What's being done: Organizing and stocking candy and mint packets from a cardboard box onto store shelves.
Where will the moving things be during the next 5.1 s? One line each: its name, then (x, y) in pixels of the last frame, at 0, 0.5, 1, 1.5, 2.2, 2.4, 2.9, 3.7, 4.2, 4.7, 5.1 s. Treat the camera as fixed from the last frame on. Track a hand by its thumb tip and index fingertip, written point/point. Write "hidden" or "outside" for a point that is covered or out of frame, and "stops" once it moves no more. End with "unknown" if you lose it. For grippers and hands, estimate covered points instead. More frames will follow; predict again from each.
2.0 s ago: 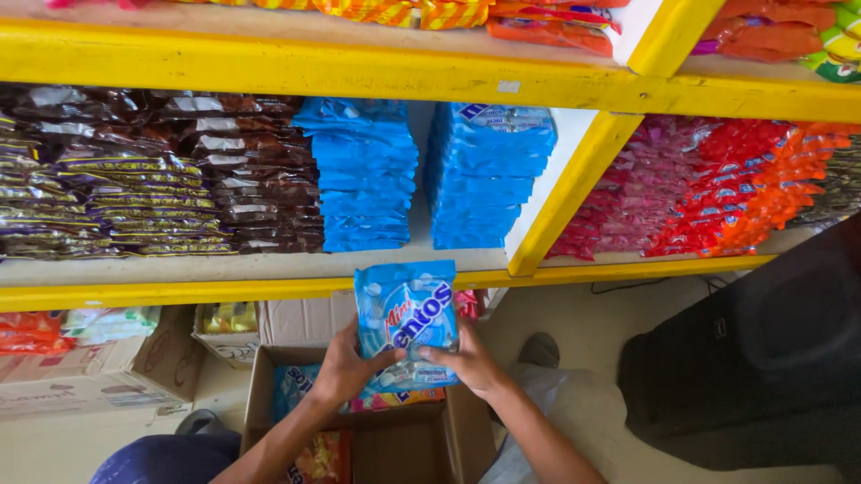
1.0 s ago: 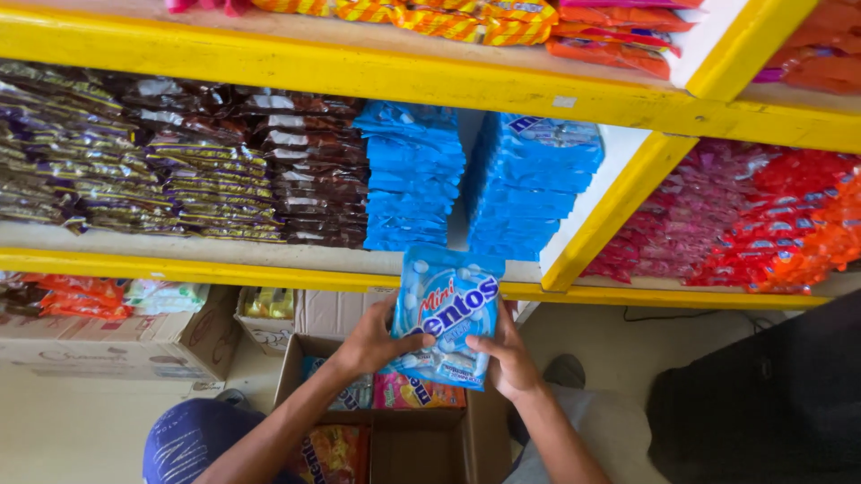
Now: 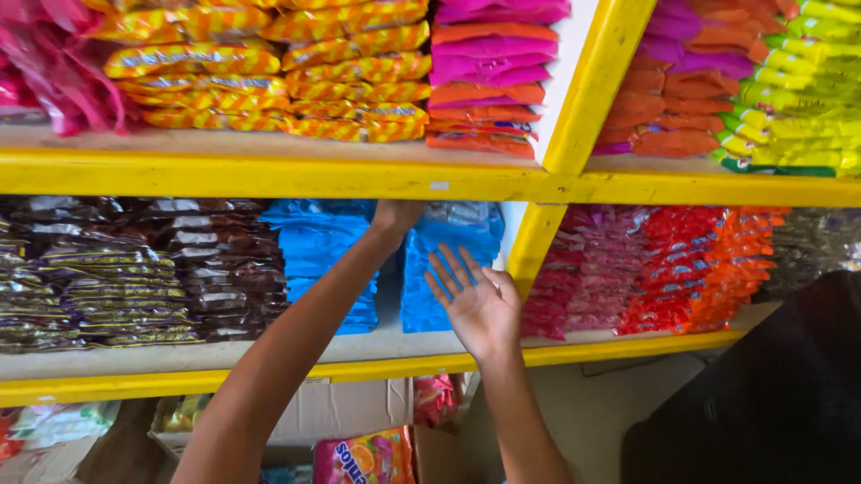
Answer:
blue Mini Mentos packet: (457, 215) (464, 213) (463, 211) (476, 215) (485, 195) stops
blue Mini Mentos packet: (285, 475) (285, 475) (285, 475) (285, 475) (285, 475) (285, 475) (285, 475) outside outside (286, 444) (267, 402)
left hand: (433, 191)/(427, 171) (446, 186)/(442, 161) (446, 183)/(447, 158) (479, 197)/(484, 179) (387, 288)/(392, 266) (332, 331)/(337, 324) (268, 430)/(249, 415) (222, 462)/(206, 455) (223, 444)/(213, 432) (257, 405)/(236, 395) (256, 411)/(224, 376)
right hand: (492, 269)/(465, 247) (449, 272)/(465, 222) (424, 272)/(459, 215) (436, 274)/(465, 221) (400, 309)/(407, 264) (365, 336)/(361, 297) (306, 421)/(296, 394) (303, 478)/(300, 442) outside/(291, 468) (271, 476)/(280, 451) (279, 422)/(278, 401)

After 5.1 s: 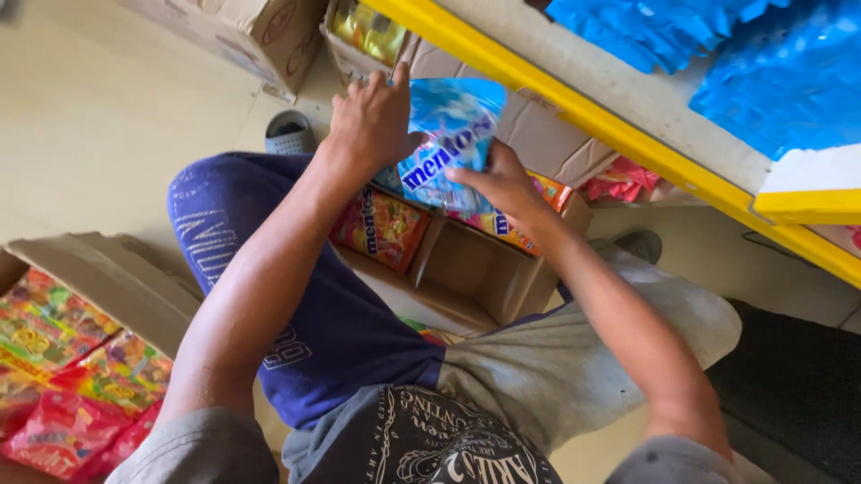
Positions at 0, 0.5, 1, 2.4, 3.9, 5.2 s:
blue Mini Mentos packet: (447, 145) (667, 188) (860, 255) outside outside hidden
left hand: (426, 143)/(400, 71) (512, 167)/(515, 150) (551, 193)/(557, 176) (550, 202)/(553, 183) (536, 217)/(537, 192) (837, 97)/outside
right hand: (450, 175)/(452, 143) (552, 202)/(561, 159) (602, 217)/(600, 184) (597, 228)/(611, 185) (586, 241)/(595, 196) (846, 232)/outside

